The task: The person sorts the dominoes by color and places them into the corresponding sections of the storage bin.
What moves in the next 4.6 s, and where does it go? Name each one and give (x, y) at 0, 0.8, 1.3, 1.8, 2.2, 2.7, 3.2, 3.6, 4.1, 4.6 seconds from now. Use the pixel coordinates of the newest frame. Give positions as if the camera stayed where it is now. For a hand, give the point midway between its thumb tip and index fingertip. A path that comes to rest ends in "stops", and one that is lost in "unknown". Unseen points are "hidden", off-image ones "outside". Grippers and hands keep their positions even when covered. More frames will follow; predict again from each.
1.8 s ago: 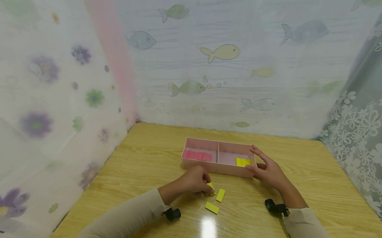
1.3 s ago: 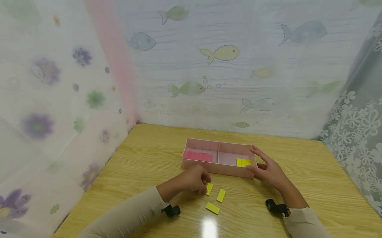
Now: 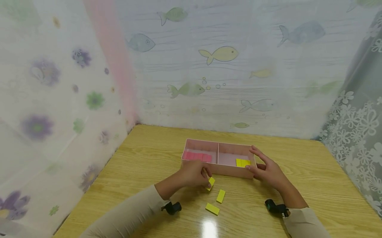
yellow domino: (211, 184) (218, 170) (222, 162) (228, 158) (230, 155) (229, 152) (230, 151) (233, 154) (235, 157) (235, 158)
left hand: (209, 183) (216, 168) (220, 161) (226, 157) (228, 153) (227, 150) (228, 150) (231, 153) (233, 156) (233, 156)

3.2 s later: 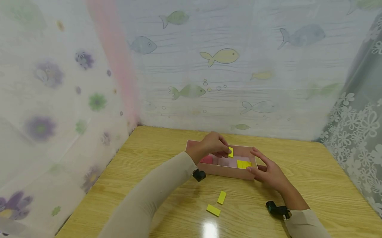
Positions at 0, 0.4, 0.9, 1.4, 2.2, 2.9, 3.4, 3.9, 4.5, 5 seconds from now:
yellow domino: (231, 152) (234, 155) (236, 158) (236, 159) (236, 161) stops
left hand: (229, 151) (232, 154) (234, 157) (234, 158) (234, 157) (234, 154) (235, 144) stops

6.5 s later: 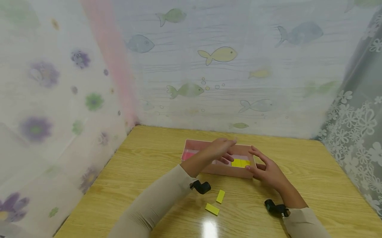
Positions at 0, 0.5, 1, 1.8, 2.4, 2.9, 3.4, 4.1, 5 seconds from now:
yellow domino: (220, 196) (220, 196) (220, 196) (221, 196) (220, 197) (219, 196) (217, 194) (216, 196) (217, 186)
left hand: (234, 144) (228, 162) (220, 176) (220, 191) (222, 196) (219, 196) (216, 193) (215, 196) (217, 183)

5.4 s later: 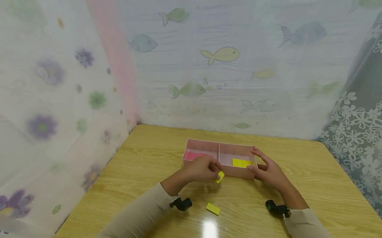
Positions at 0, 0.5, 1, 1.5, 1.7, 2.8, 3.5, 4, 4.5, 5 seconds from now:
yellow domino: (220, 177) (227, 178) (229, 170) (229, 163) (230, 160) (234, 164) (236, 165) (236, 165) (236, 166) (231, 170)
left hand: (220, 175) (227, 176) (229, 167) (228, 161) (229, 158) (233, 162) (235, 162) (235, 162) (235, 162) (235, 155)
right hand: (247, 158) (254, 165) stops

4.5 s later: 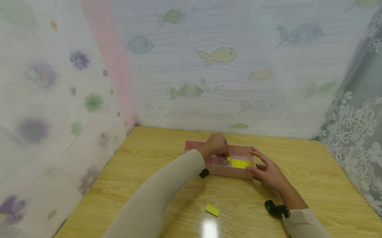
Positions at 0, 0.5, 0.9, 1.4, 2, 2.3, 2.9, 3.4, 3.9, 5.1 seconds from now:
left hand: (228, 155) (229, 149) (232, 141) (236, 144) (238, 148) (239, 148) (240, 149) (238, 148) (236, 147) (218, 166)

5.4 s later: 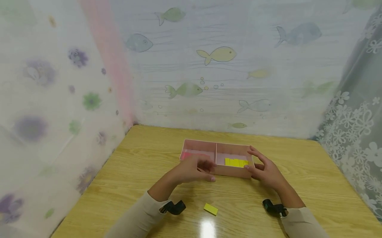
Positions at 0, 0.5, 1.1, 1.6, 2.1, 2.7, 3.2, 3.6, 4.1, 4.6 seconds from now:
yellow domino: (211, 209) (211, 209) (211, 209) (212, 210) (212, 207) (214, 194) (214, 182) (215, 175) (215, 167) (218, 158)
left hand: (214, 174) (213, 192) (214, 205) (212, 210) (211, 208) (213, 195) (214, 184) (214, 177) (213, 168) (216, 158)

